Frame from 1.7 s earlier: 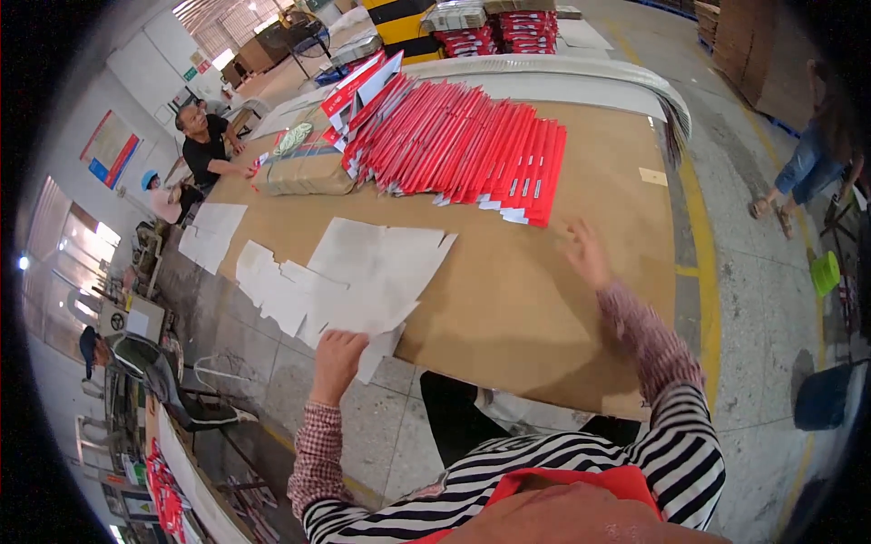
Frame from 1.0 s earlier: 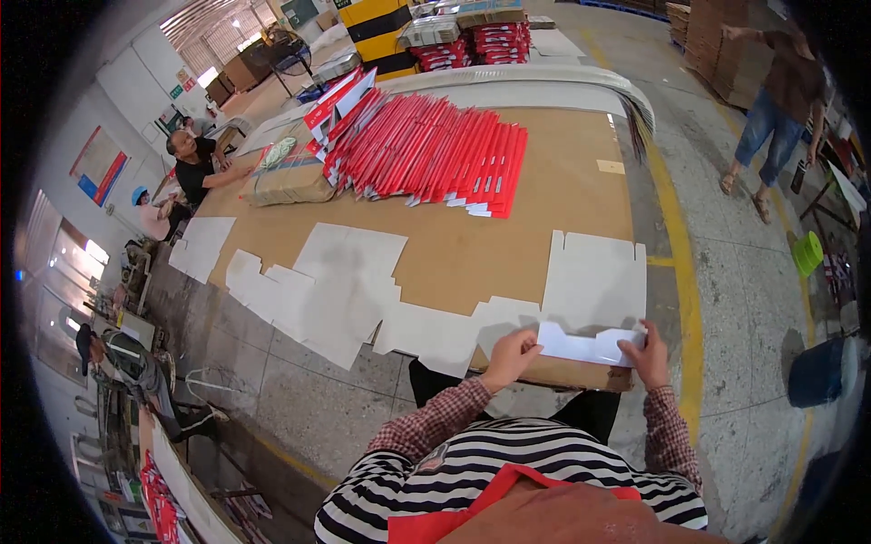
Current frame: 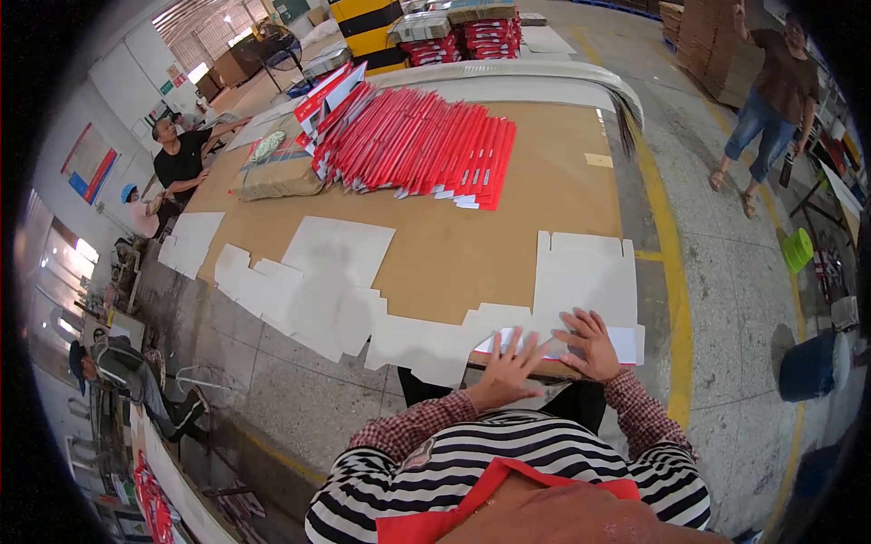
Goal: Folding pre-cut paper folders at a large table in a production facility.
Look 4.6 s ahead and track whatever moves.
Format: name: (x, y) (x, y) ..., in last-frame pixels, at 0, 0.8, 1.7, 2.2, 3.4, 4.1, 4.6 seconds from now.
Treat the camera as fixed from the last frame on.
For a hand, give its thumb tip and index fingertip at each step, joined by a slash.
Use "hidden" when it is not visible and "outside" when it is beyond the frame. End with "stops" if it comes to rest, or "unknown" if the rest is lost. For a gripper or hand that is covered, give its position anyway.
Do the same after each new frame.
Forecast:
red and white die-cut paper folder: (542, 313) (537, 305) (529, 306) (528, 310) (550, 291) (521, 177) (497, 169)
left hand: (538, 389)/(539, 344) (489, 375)/(495, 357) (434, 387)/(446, 365) (430, 347)/(418, 342) (503, 331)/(503, 303) (460, 327)/(443, 301) (339, 357)/(328, 342)
right hand: (562, 359)/(559, 332) (557, 344)/(539, 311) (486, 371)/(474, 347) (495, 376)/(482, 349) (633, 340)/(622, 327) (534, 179)/(541, 170) (542, 240)/(537, 233)

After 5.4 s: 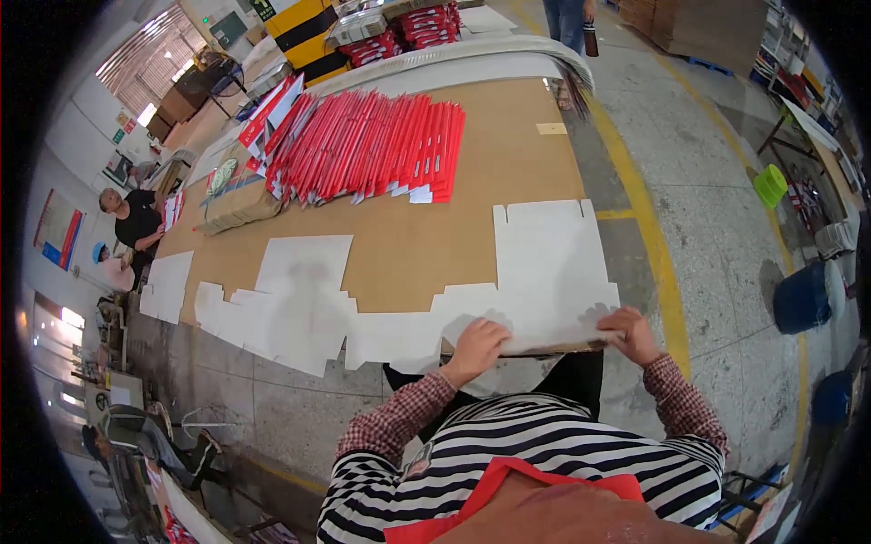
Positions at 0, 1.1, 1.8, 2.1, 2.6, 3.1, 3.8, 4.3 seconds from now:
red and white die-cut paper folder: (517, 292) (537, 289) (495, 285) (503, 270) (506, 271) (503, 277) (521, 289) (523, 278)
left hand: (502, 345)/(505, 330) (537, 366)/(542, 319) (463, 372)/(460, 346) (446, 333)/(436, 331) (430, 336)/(423, 333) (428, 374)/(438, 348) (441, 346)/(422, 329) (495, 352)/(470, 294)
right hand: (607, 337)/(603, 319) (625, 310)/(638, 288) (498, 330)/(467, 304) (500, 332)/(486, 291) (453, 331)/(441, 301) (465, 344)/(456, 326) (478, 363)/(466, 349) (522, 340)/(506, 300)

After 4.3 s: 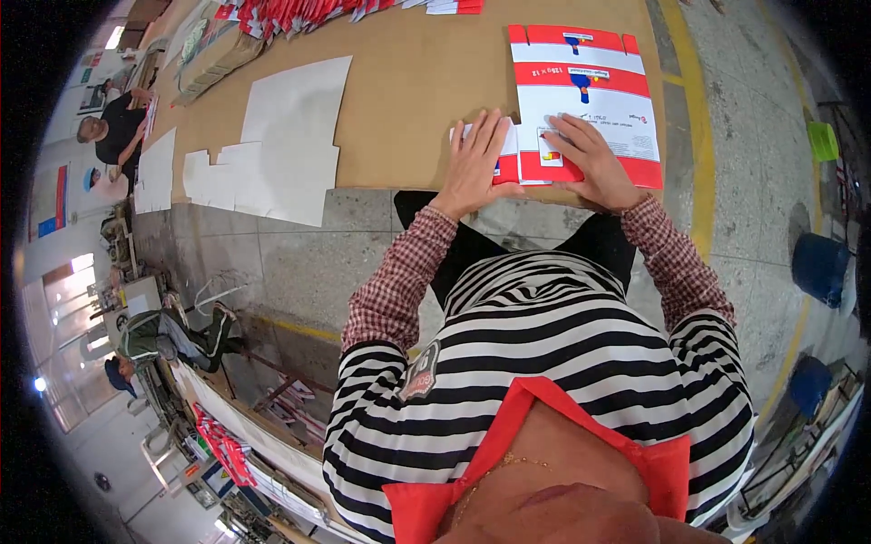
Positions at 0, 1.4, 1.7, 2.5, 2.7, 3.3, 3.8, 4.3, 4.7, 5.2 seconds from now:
red and white die-cut paper folder: (578, 112) outside outside outside outside outside outside outside outside hidden
red and white die-cut paper folder: (279, 143) (282, 136) (275, 129) (561, 119) (581, 136) (574, 135) (542, 106) (538, 104) (546, 119) (551, 128)
left hand: (528, 194)/(503, 119) (325, 218)/(302, 208) (295, 202)/(294, 197) (556, 164)/(555, 152) (555, 205)/(570, 171) (572, 215)/(586, 165) (558, 220)/(569, 180) (480, 158)/(466, 150) (459, 204)/(465, 176) (413, 187)/(399, 191)
right hand: (560, 184)/(549, 133) outside outside (643, 170)/(656, 146) (596, 196)/(594, 163) (657, 196)/(683, 168) (572, 154)/(563, 106) (557, 169)/(549, 131) (505, 190)/(484, 158) (512, 207)/(490, 176)

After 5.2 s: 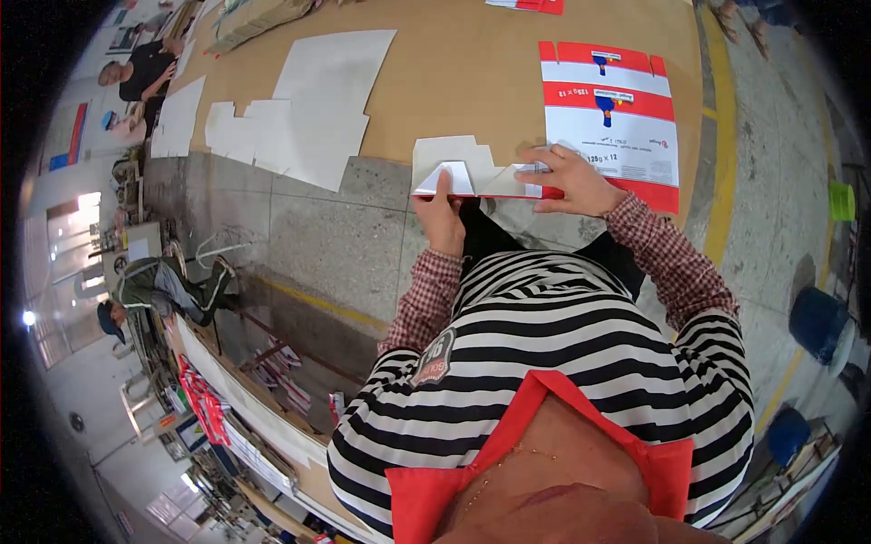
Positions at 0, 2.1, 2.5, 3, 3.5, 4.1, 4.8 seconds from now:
red and white die-cut paper folder: (588, 139) outside outside stops
red and white die-cut paper folder: (313, 112) (308, 108) (370, 69) (603, 130) (602, 122) (593, 103) (589, 87)
left hand: (444, 171)/(428, 174) (338, 188)/(326, 172) (381, 136)/(384, 131) (540, 196)/(562, 169) (567, 172)/(578, 136) (618, 225)/(636, 197) (606, 193)/(626, 172)
right hand: (538, 208)/(522, 174) outside (556, 105)/(555, 55) (649, 214)/(654, 202) (619, 166)/(629, 141) (599, 131)/(601, 108) (735, 269)/(723, 240)

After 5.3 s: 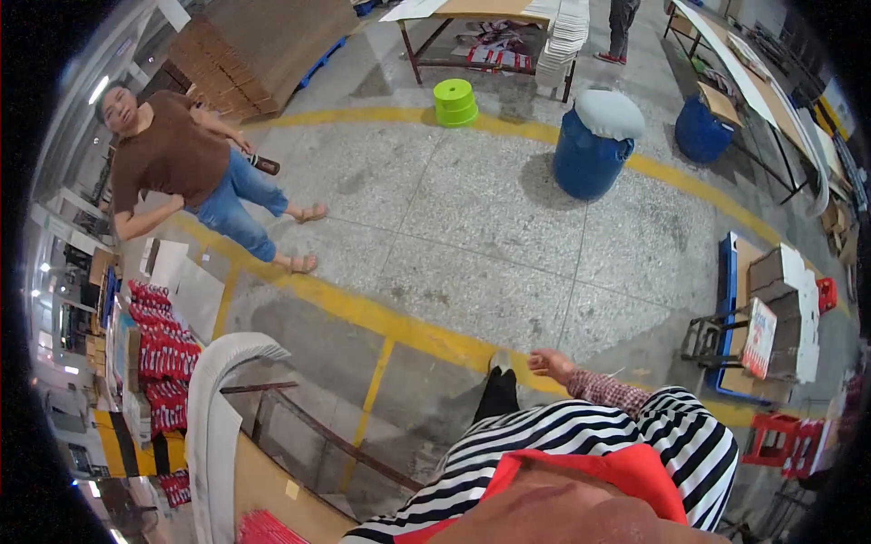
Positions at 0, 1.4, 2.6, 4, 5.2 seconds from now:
left hand: (424, 405)/(412, 397) (530, 60)/(537, 75) (539, 49)/(554, 62) (534, 40)/(555, 56) (543, 33)/(558, 49)
right hand: (536, 349)/(529, 355) (608, 85)/(600, 88) (594, 43)/(592, 52) (599, 28)/(592, 34) (605, 34)/(596, 40)

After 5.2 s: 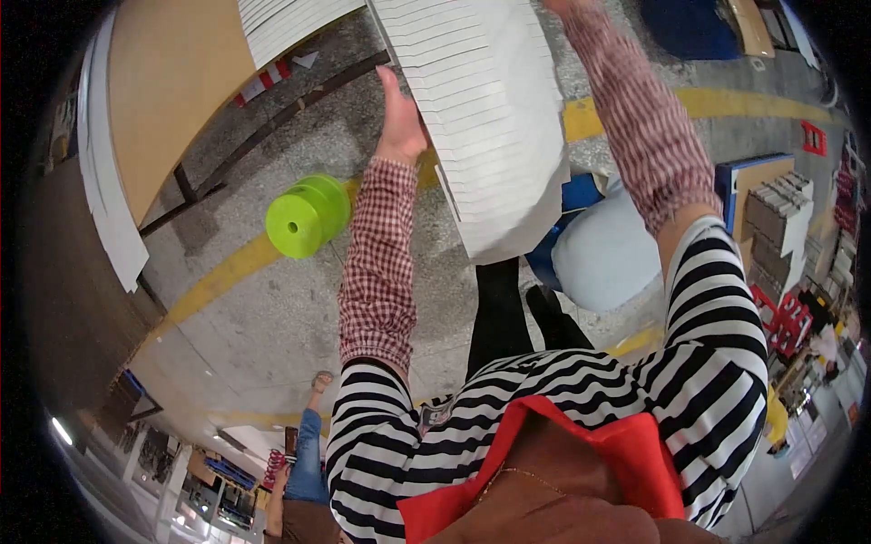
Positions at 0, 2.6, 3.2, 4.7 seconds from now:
left hand: (377, 67)/(437, 59) (599, 384)/(605, 376) (615, 426)/(614, 419) (577, 486)/(572, 488)
right hand: outside (512, 433)/(502, 427) (583, 482)/(568, 487) (565, 482)/(564, 478)

